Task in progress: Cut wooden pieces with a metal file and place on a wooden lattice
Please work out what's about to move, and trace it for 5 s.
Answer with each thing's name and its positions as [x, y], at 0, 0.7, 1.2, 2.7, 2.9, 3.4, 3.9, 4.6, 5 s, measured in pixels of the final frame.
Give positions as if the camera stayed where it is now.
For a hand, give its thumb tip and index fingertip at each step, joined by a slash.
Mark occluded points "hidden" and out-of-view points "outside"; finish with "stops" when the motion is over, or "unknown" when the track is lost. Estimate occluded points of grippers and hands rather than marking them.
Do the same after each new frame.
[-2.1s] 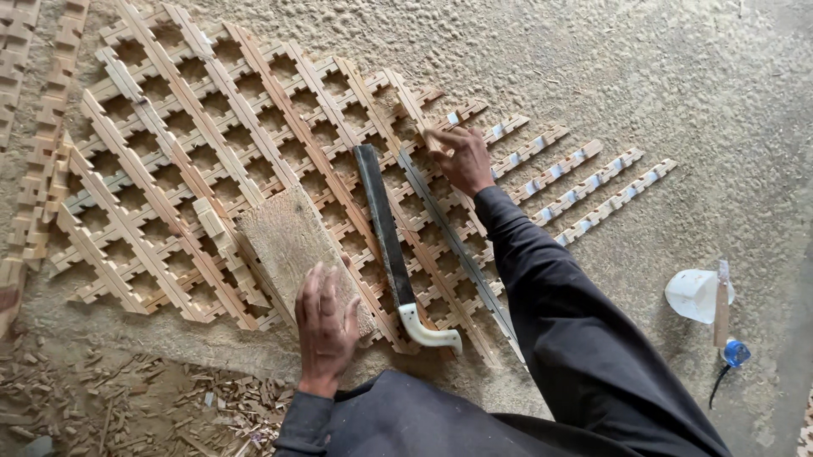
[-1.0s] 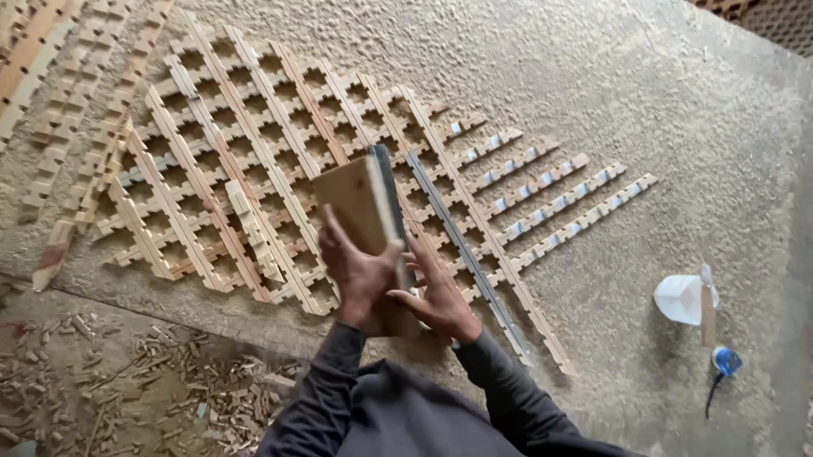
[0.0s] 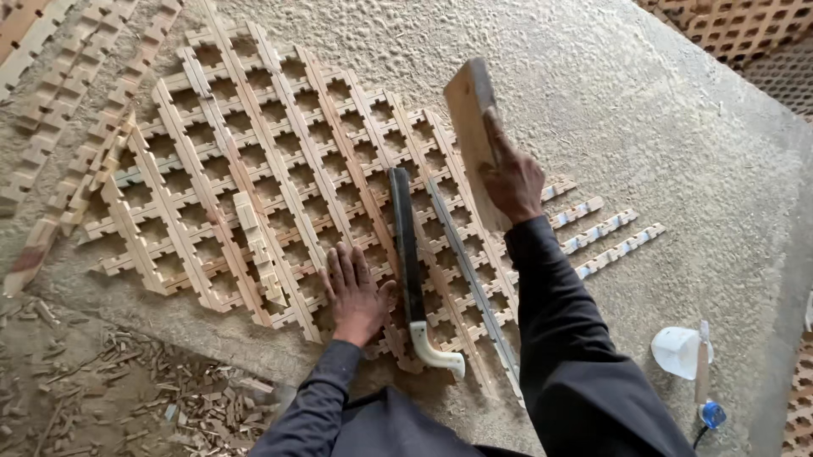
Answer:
flat wooden block: [480, 142] [472, 114] [472, 108] [451, 135] [466, 117] [456, 131] [464, 154] [498, 210] [491, 227]
left hand: [397, 283]/[357, 247] [398, 282]/[357, 247] [384, 283]/[354, 247] [394, 284]/[355, 247] [395, 280]/[355, 244] [396, 281]/[357, 246] [394, 284]/[355, 248] [397, 278]/[360, 247] [420, 148]/[413, 131]
right hand: [484, 168]/[489, 114] [469, 144]/[479, 96] [483, 133]/[490, 81] [465, 148]/[460, 95] [477, 136]/[483, 81] [459, 146]/[462, 97] [468, 170]/[470, 124] [502, 228]/[509, 181] [493, 258]/[500, 217]

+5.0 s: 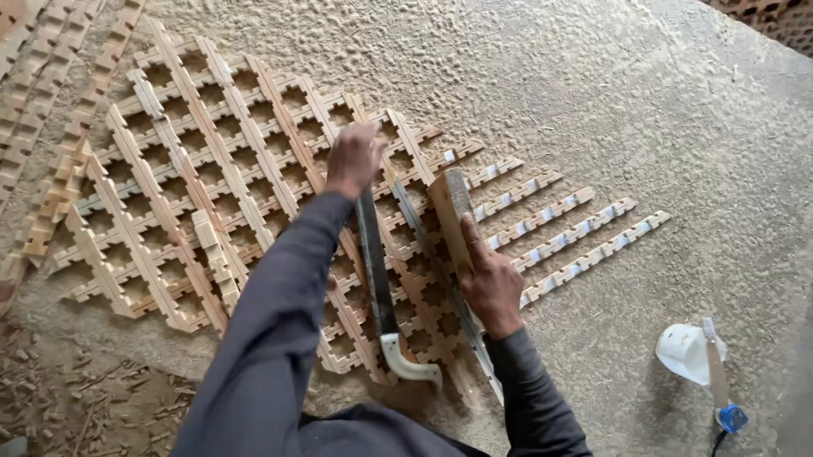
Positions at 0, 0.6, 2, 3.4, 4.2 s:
flat wooden block: [457, 231] [459, 224] [444, 288] [303, 289] [306, 290]
hand saw with white handle: [380, 282] [380, 282] [380, 282] [380, 282] [398, 264]
notched wooden strip with reddish tip: [71, 142] [71, 142] [71, 142] [78, 136] [224, 236]
left hand: [389, 149]/[380, 131] [385, 123]/[378, 120] outside [50, 263]/[47, 255] [318, 420]/[325, 401]
right hand: [462, 264]/[466, 220] [464, 261]/[471, 222] [444, 295]/[475, 241] [301, 309]/[336, 288] [399, 353]/[419, 335]

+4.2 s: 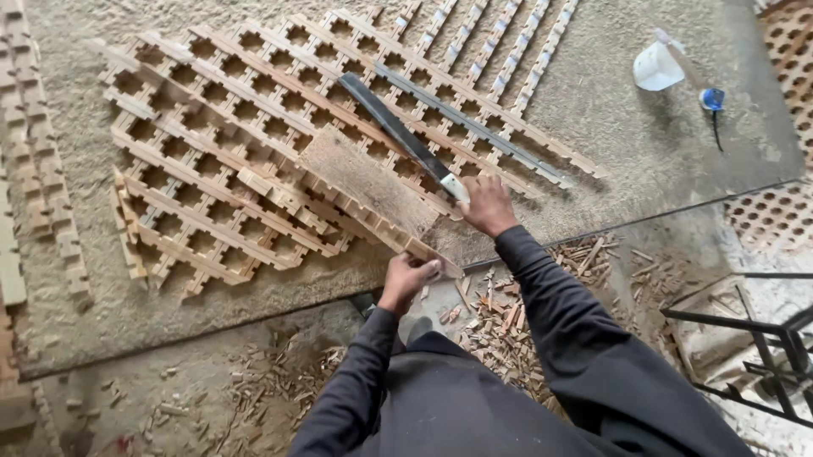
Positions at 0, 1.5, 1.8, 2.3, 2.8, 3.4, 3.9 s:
hand saw with white handle: [413, 146] [413, 214] [435, 256] [441, 272] [445, 277] [440, 268] [451, 296]
notched wooden strip with reddish tip: [282, 159] [272, 190] [274, 189] [270, 186] [269, 186] [268, 173] [265, 169]
left hand: [437, 265]/[432, 256] [358, 202]/[336, 177] [355, 203]/[336, 175] [355, 198]/[333, 173] [359, 195]/[336, 172] [363, 185]/[336, 167] [353, 196]/[334, 168]
right hand: [459, 205]/[464, 184] [436, 260]/[425, 237] [465, 306]/[454, 284] [475, 328]/[462, 308] [480, 334]/[468, 311] [470, 325]/[463, 301] [489, 362]/[481, 336]

